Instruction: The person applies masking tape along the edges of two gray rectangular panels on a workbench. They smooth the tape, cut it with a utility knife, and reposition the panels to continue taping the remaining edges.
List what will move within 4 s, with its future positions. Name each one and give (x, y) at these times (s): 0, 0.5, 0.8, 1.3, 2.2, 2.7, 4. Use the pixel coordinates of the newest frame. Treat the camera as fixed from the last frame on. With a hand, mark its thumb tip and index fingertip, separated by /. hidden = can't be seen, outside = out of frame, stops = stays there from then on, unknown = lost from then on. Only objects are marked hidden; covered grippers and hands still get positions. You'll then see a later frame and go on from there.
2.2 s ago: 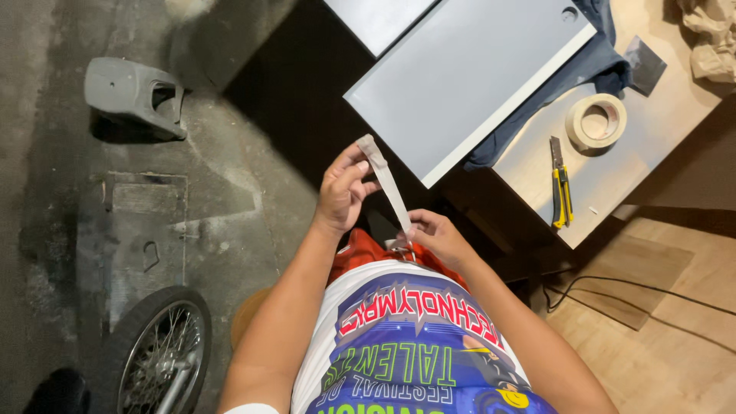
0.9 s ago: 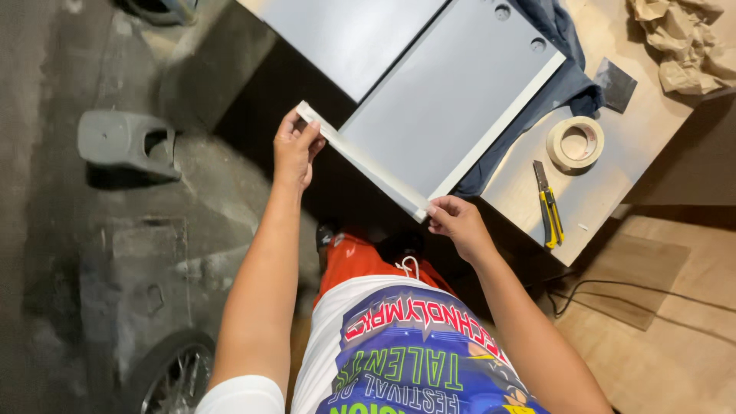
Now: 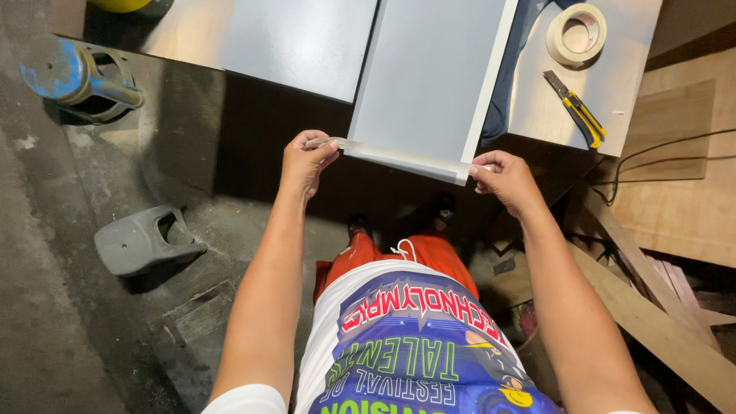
right hand: (470, 172)/(474, 164) (465, 171)/(468, 163) (466, 173)/(468, 168) (465, 176)/(469, 170) (466, 183)/(470, 178) stops

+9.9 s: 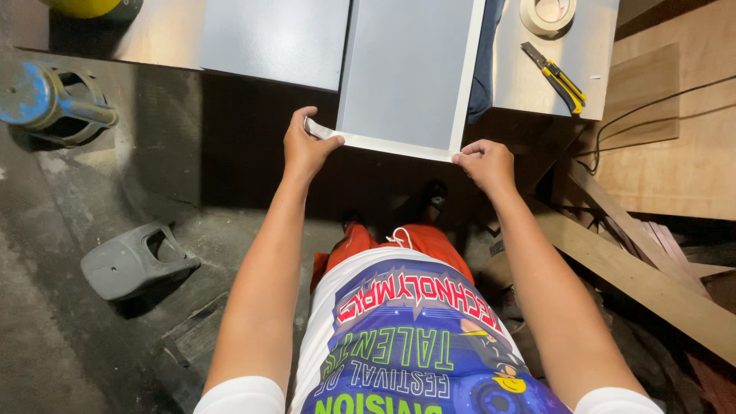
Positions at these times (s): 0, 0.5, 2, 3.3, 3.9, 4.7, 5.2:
left hand: (342, 141)/(314, 110) (342, 141)/(313, 111) (343, 141)/(314, 110) (339, 141)/(311, 114) (339, 142)/(313, 116) (327, 135)/(304, 117) (326, 139)/(300, 121)
right hand: (459, 159)/(464, 153) (459, 159)/(465, 151) (458, 160)/(464, 154) (337, 183)/(344, 142) (434, 175)/(457, 143) (421, 177)/(427, 144) (547, 101)/(563, 74)

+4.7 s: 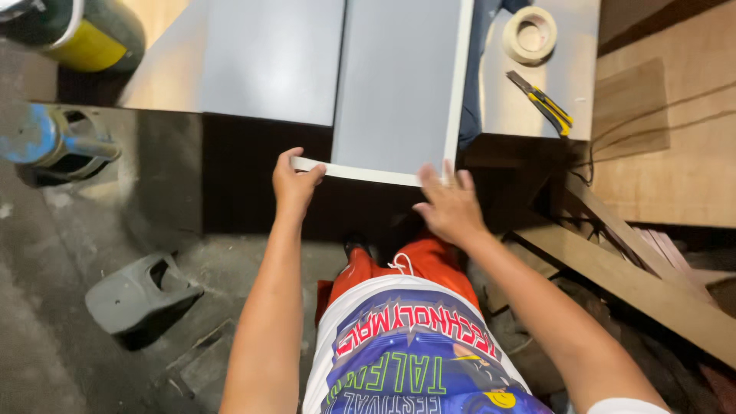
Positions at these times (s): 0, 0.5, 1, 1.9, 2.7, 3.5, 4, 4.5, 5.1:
yellow and black utility knife: (541, 102) (539, 96) (531, 128) (345, 187) (342, 185) stops
left hand: (322, 167)/(300, 151) (322, 171)/(296, 155) (321, 167)/(306, 148) (312, 164)/(310, 158) stops
right hand: (415, 204)/(420, 171) (534, 124)/(547, 98) (520, 144)/(537, 132) (356, 210)/(360, 181) (358, 207)/(357, 179) (356, 207)/(357, 178) (355, 207)/(357, 178) stops

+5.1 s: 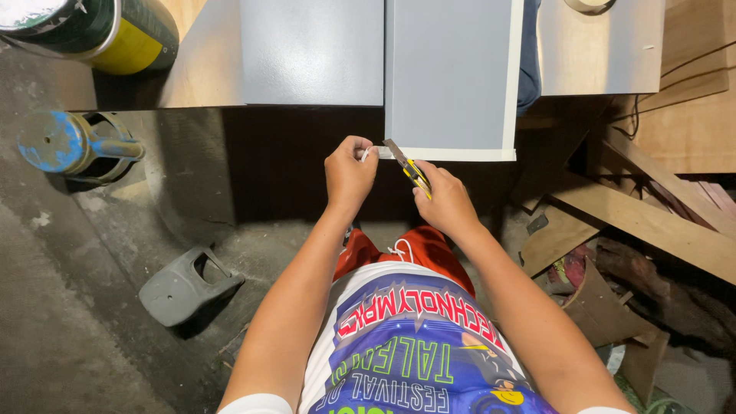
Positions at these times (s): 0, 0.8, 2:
yellow and black utility knife: (413, 171) (411, 173) (436, 172)
left hand: (372, 150)/(371, 147) (369, 150)/(368, 147) (385, 146)/(383, 158)
right hand: (417, 192)/(416, 162) (415, 194)/(414, 163) (440, 193)/(442, 166)

